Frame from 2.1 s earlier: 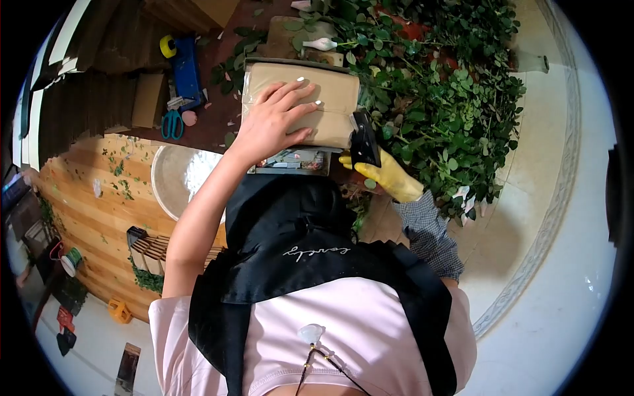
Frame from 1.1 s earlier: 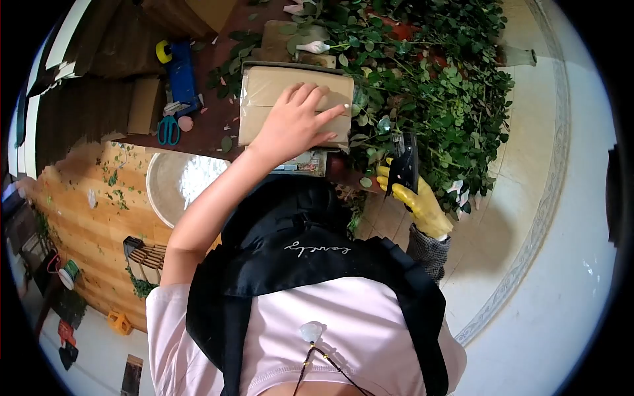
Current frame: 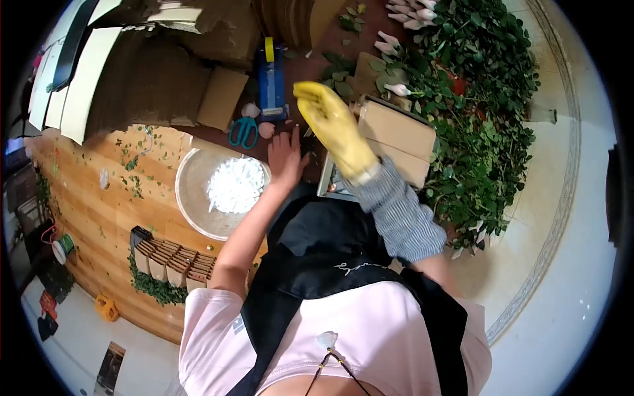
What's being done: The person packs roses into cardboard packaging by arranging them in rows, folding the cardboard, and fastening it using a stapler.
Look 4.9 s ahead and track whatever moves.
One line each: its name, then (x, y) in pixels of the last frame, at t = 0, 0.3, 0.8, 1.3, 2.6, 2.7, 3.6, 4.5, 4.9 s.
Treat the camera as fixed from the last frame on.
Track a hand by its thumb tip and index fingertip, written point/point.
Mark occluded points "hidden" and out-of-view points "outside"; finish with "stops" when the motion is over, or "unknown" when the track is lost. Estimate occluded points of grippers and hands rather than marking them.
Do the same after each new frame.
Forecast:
cardboard-wrapped rose bouquet: (398, 145) (398, 145) (398, 145) (398, 145) (398, 145) (398, 145) (388, 144) (442, 148) (498, 215)
left hand: (305, 157)/(297, 129) (290, 163)/(281, 143) (280, 164)/(280, 155) (270, 138)/(272, 132) (454, 117)/(468, 110) (428, 114)/(454, 102) (433, 181)/(438, 176) (430, 182)/(439, 159) (473, 241)/(480, 169)
right hand: (298, 110)/(298, 92) (270, 86)/(268, 96) (379, 115)/(372, 128) (284, 70)/(286, 68) (470, 177)/(456, 185) (461, 174)/(449, 184) (395, 175)/(388, 174) (467, 196)/(457, 186) (490, 207)/(483, 192)

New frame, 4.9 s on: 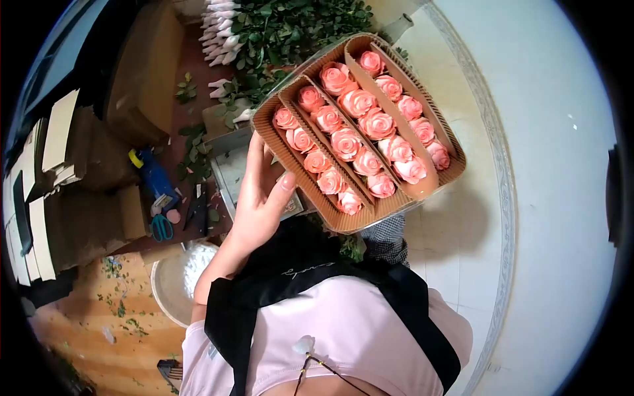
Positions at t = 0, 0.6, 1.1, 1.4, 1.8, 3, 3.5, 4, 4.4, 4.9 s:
cardboard-wrapped rose bouquet: (359, 134) (329, 134) (313, 107) (313, 100) (280, 127) (251, 393) (243, 380) (243, 380) (243, 380) hidden
left hand: (292, 175)/(263, 121) (253, 183)/(236, 138) (252, 180)/(217, 139) (277, 185)/(232, 153) (238, 269)/(214, 256) outside (256, 338)/(257, 336) (309, 344)/(308, 341) (277, 352)/(279, 352) (222, 293)/(223, 290)
right hand: (379, 135)/(364, 130) (369, 128)/(357, 125) (369, 121)/(362, 118) (365, 111)/(358, 108) (313, 122)/(304, 112) (215, 346)/(208, 343) (244, 318)/(238, 309) (246, 312)/(239, 305) (241, 313)/(234, 304) (306, 232)/(299, 221)

